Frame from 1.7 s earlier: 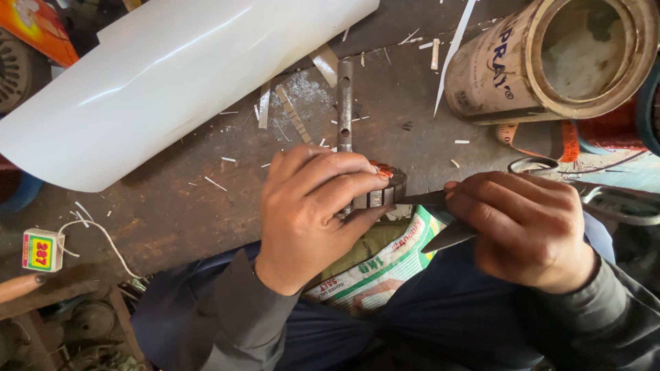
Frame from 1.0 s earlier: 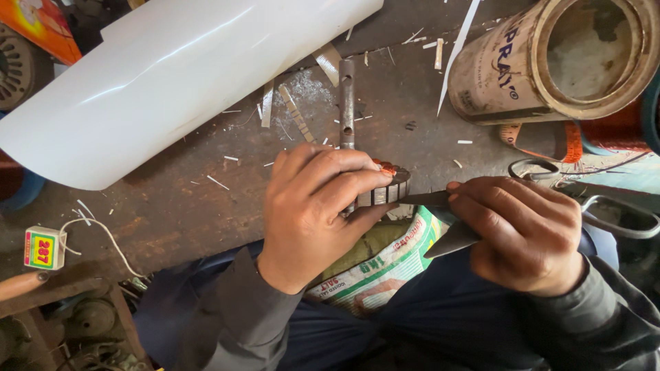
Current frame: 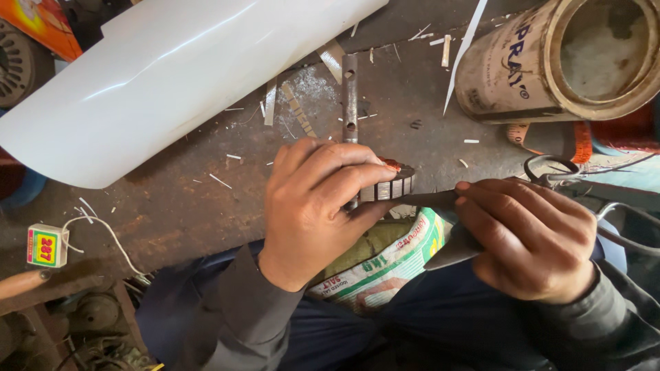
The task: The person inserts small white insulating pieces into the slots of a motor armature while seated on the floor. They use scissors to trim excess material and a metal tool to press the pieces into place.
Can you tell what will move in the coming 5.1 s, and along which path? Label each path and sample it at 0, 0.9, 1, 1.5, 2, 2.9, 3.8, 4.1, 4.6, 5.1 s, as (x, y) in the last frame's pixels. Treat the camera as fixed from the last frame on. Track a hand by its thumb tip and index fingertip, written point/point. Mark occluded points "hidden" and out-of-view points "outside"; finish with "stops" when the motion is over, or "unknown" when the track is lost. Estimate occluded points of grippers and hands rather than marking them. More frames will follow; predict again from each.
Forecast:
large metal scissors: (507, 211) (492, 227) (489, 224) (489, 217) (492, 223) (498, 241) (496, 238) (498, 237) (500, 235) (511, 235)
left hand: (385, 201)/(387, 174) (389, 202)/(387, 174) (388, 201)/(386, 173) (390, 201)/(386, 174) (390, 202)/(385, 174) (383, 192)/(384, 162) stops
right hand: (484, 226)/(469, 198) (490, 262)/(461, 213) (487, 272)/(459, 214) (503, 264)/(468, 210) (512, 267)/(474, 213) (440, 249)/(458, 209) (440, 241)/(455, 208) (455, 233)/(453, 205) (452, 234)/(455, 205) (452, 222)/(455, 211)

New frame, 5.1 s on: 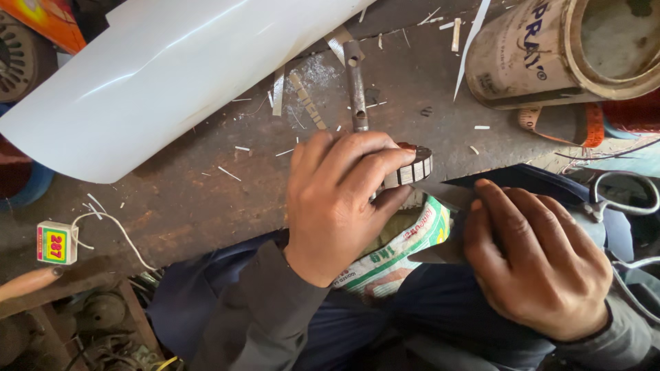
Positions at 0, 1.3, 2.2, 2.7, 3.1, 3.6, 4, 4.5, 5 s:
copper-wound motor armature with shaft: (390, 170) (387, 176) (384, 174) (385, 171) (382, 173) (372, 179) (343, 161) (330, 152) (330, 166)
large metal scissors: (541, 227) (584, 249) (576, 246) (575, 264) (589, 276) (590, 288) (496, 112) (437, 106) (421, 98)
left hand: (402, 184)/(407, 153) (408, 191)/(408, 167) (405, 189)/(406, 165) (405, 188)/(406, 161) (405, 190)/(407, 162) (403, 190)/(390, 169) (373, 180)/(342, 145) (347, 165)/(325, 117) (341, 181)/(329, 139)
right hand: (478, 215)/(480, 203) (488, 226)/(489, 214) (484, 222)/(489, 215) (471, 226)/(486, 215) (473, 226)/(484, 218) (520, 280)/(505, 239) (459, 104)/(494, 26) (403, 91)/(411, 28) (383, 74)/(381, 27)

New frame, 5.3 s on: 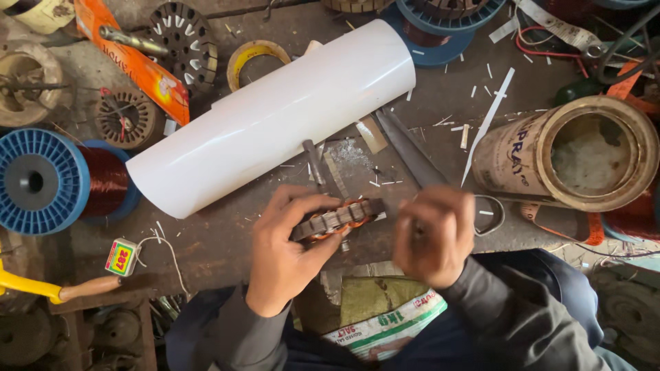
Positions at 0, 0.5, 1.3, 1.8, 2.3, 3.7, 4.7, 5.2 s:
copper-wound motor armature with shaft: (336, 220) (330, 210) (332, 206) (334, 209) (332, 222) (327, 194) (338, 204) (340, 195)
left hand: (339, 233)/(332, 201) (331, 225)/(331, 184) (336, 217)/(343, 183) (337, 221)/(343, 185) (333, 232)/(334, 191) (324, 206)/(313, 169) (336, 218)/(330, 188) (338, 208)/(331, 181)
right hand: (407, 204)/(410, 197) (349, 222)/(357, 212) (363, 213)/(359, 206) (362, 218)/(363, 210) (362, 225)/(369, 199) (346, 201)/(345, 172) (354, 223)/(349, 191) (361, 209)/(361, 207)

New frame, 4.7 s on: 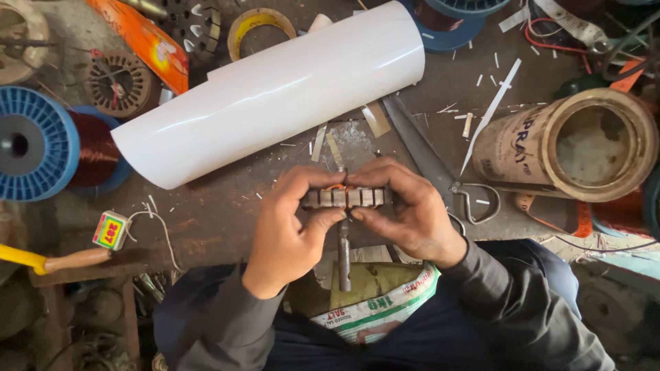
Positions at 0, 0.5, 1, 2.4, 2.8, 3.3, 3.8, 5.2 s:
copper-wound motor armature with shaft: (343, 197) (347, 185) (347, 186) (345, 184) (343, 181) (341, 178) (341, 188) (324, 196)
large metal scissors: (435, 169) (435, 169) (435, 169) (435, 169) (435, 169) (435, 169) (435, 169) (452, 244)
rolled white insulation sheet: (270, 95) (270, 95) (270, 95) (270, 95) (270, 95) (270, 95) (270, 95) (257, 125)
left hand: (341, 210)/(338, 180) (344, 201)/(339, 174) (344, 197)/(335, 168) (338, 196)/(332, 188) (324, 191)/(329, 186) (329, 189)/(321, 185) (322, 192)/(300, 151) (165, 187)/(110, 178)
right hand: (358, 217)/(355, 185) (366, 204)/(368, 200) (364, 199)/(363, 191) (361, 201)/(357, 190) (367, 198)/(353, 188) (364, 196)/(376, 171) (380, 169)/(377, 152) (442, 289)/(468, 224)

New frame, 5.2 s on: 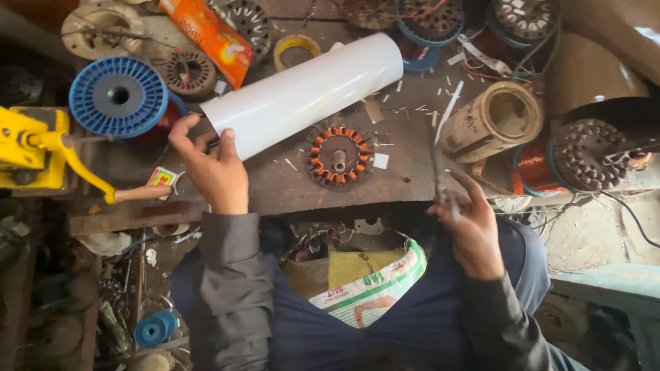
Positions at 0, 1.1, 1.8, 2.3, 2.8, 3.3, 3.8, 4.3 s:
large metal scissors: (438, 175) (364, 232) (470, 150) (458, 160) (475, 178) (436, 208) (435, 211) (424, 218)
rolled white insulation sheet: (304, 95) (301, 97) (357, 112) (341, 18) (276, 79) (298, 97) stops
left hand: (231, 133)/(196, 118) (243, 148)/(182, 122) (270, 117)/(255, 109) (239, 57)/(234, 51) (219, 140)/(188, 135) (282, 153)/(277, 128) (277, 166)/(274, 146) (276, 165)/(267, 157)
right hand: (434, 207)/(446, 169) (365, 288)/(351, 243) (452, 194)/(450, 168) (440, 203)/(457, 170) (447, 210)/(462, 185) (414, 244)/(429, 216) (414, 247)/(428, 219) (409, 248)/(418, 219)

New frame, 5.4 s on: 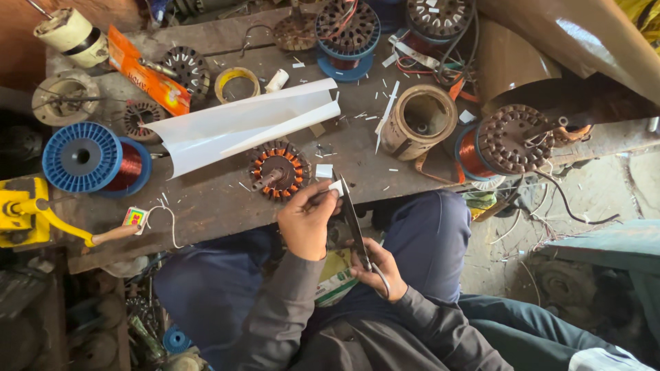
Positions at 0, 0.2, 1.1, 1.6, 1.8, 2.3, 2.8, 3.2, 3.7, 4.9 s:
large metal scissors: (357, 232) (357, 230) (358, 229) (361, 228) (361, 227) (361, 226) (359, 227) (360, 226) (362, 226) (362, 170)
small white insulation piece: (336, 188) (337, 186) (338, 185) (338, 175) (344, 178) (346, 181) (345, 183) (344, 182) (342, 179) (341, 241)
left hand: (332, 195)/(328, 182) (333, 192)/(330, 182) (334, 190)/(331, 180) (333, 180)/(331, 170) (339, 182)/(336, 175) (339, 186)/(339, 177) (338, 185)/(337, 179) (338, 185)/(338, 180) (341, 182)/(339, 177) (334, 248)/(335, 240)
right hand: (351, 273)/(348, 243) (352, 270)/(348, 242) (352, 264)/(350, 241) (353, 268)/(353, 239) (353, 267)/(352, 238) (355, 264)/(352, 236) (357, 266)/(354, 237) (358, 264)/(354, 239) (360, 261)/(356, 237) (344, 252)/(341, 241)

